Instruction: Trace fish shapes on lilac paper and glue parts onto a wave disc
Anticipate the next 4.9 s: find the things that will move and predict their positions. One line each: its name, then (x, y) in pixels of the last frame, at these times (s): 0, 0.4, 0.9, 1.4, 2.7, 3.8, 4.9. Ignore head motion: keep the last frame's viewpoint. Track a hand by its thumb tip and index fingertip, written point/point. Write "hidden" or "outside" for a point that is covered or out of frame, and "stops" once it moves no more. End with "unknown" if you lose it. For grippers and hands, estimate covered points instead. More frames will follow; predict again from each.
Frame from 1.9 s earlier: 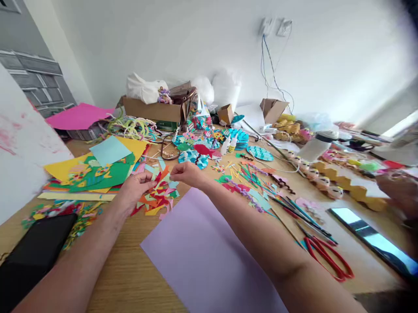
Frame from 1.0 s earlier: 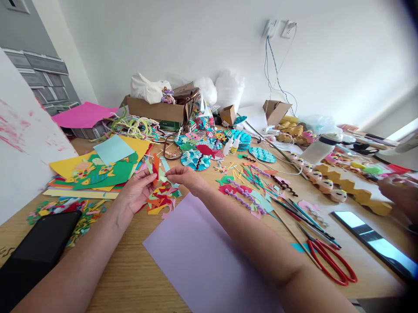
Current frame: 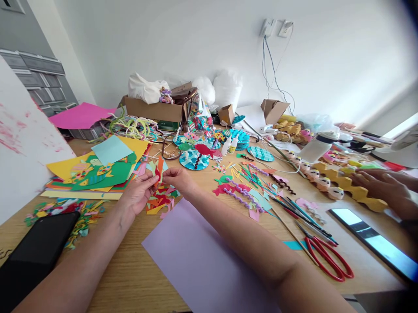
bunch of colorful paper scraps: (157, 170) (152, 168) (150, 165) (140, 162) (155, 170) (140, 163) (155, 168)
left hand: (162, 178)/(157, 176) (161, 176)/(156, 175) (157, 172)/(150, 172) (147, 168)/(140, 169) (161, 177)/(156, 175) (148, 169)/(140, 170) (161, 176)/(158, 171)
right hand: (161, 180)/(162, 179) (158, 178)/(159, 178) (152, 176)/(156, 178) (155, 204)/(154, 202) (160, 180)/(158, 175) (153, 196)/(149, 198) (158, 175)/(162, 173)

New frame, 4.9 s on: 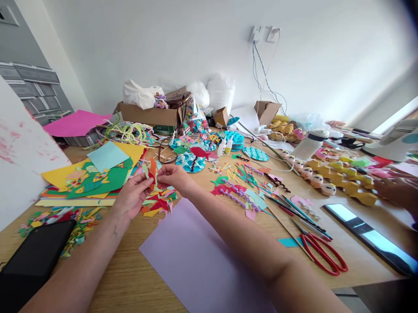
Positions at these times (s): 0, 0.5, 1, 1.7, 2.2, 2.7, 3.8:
bunch of colorful paper scraps: (151, 172) (135, 166) (138, 166) (148, 171) (149, 171) (135, 167) (144, 170)
left hand: (157, 180)/(154, 175) (144, 172)/(138, 171) (146, 173)/(140, 173) (155, 178)/(152, 175) (155, 177)/(150, 173) (143, 172)/(138, 168) (152, 176)/(147, 174)
right hand: (155, 179)/(158, 177) (149, 197)/(147, 195) (153, 180)/(153, 180) (152, 170)/(155, 169) (152, 171)/(155, 169) (146, 197)/(146, 196) (150, 173)/(153, 173)

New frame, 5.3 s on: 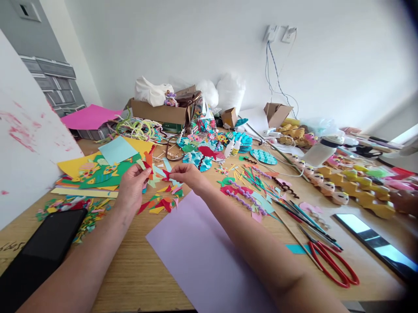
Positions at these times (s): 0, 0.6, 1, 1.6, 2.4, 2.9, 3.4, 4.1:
bunch of colorful paper scraps: (146, 163) (154, 168) (156, 169) (159, 167) (156, 169) stops
left hand: (155, 168)/(150, 167) (162, 174)/(158, 170) (164, 174)/(159, 171) (164, 173)/(162, 171) (163, 173)/(159, 174) stops
right hand: (167, 176)/(170, 177) (157, 172)/(163, 172) (155, 174)/(164, 170) (161, 171)/(167, 170) (174, 193)/(175, 188) (174, 193)/(175, 189) (178, 187)/(176, 185) (158, 174)/(163, 172)

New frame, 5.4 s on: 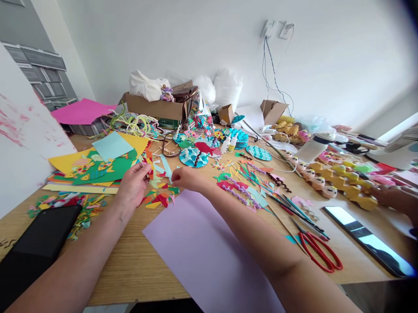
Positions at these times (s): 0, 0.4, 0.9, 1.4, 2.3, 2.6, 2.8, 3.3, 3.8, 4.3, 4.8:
bunch of colorful paper scraps: (146, 163) (145, 162) (144, 161) (146, 162) (151, 163) (150, 164) (150, 166) (134, 157) (133, 155) (134, 155) (136, 157)
left hand: (155, 165)/(149, 168) (153, 164)/(148, 168) (152, 164)/(148, 167) (152, 164)/(149, 168) (153, 163)/(151, 164) (155, 167)/(151, 167) (153, 168)/(151, 166) (141, 158)/(136, 160) (140, 157)/(133, 158) (139, 156)/(133, 158) (142, 159)/(136, 161)
right hand: (172, 185)/(173, 183) (163, 187)/(163, 184) (165, 187)/(162, 185) (160, 171)/(164, 168) (147, 166)/(159, 164) (150, 168)/(158, 166) (148, 171)/(157, 166) (143, 202)/(143, 200) (143, 200)/(144, 200) (165, 199)/(161, 197) (162, 202)/(161, 193)

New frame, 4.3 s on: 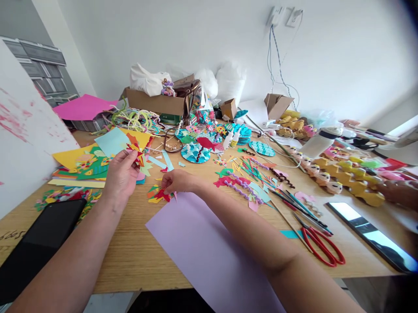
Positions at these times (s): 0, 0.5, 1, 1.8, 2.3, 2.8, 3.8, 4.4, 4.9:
bunch of colorful paper scraps: (136, 150) (138, 152) (140, 153) (152, 162) (154, 160) (153, 159) (144, 156) (138, 153) (137, 153)
left hand: (141, 151)/(135, 153) (144, 154)/(138, 156) (145, 155)/(139, 157) (159, 162)/(155, 164) (158, 163)/(156, 160) (159, 162)/(156, 159) (150, 157)/(147, 157) (145, 154)/(139, 156) (144, 154)/(138, 154)
right hand: (167, 194)/(164, 192) (164, 197)/(163, 188) (167, 197)/(164, 192) (153, 169)/(161, 164) (153, 166)/(162, 161) (157, 166)/(162, 161) (160, 195)/(156, 192) (159, 192)/(158, 191) (153, 192)/(152, 190)

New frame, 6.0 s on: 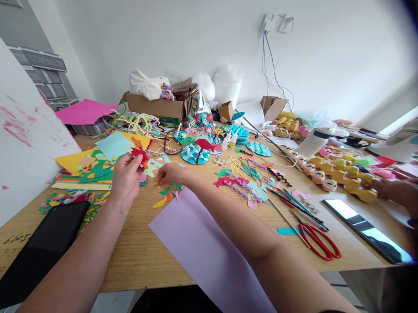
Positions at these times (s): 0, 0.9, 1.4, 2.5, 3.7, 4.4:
bunch of colorful paper scraps: (139, 155) (142, 156) (144, 156) (144, 156) (144, 156) (151, 161)
left hand: (145, 155)/(140, 156) (149, 158)/(143, 157) (149, 159)/(144, 158) (150, 157)/(145, 158) (150, 158)/(145, 159) (156, 164)/(152, 162)
right hand: (162, 184)/(159, 184) (177, 177)/(175, 177) (182, 188)/(178, 184) (176, 179)/(174, 177) (168, 189)/(169, 181) (156, 168)/(162, 166)

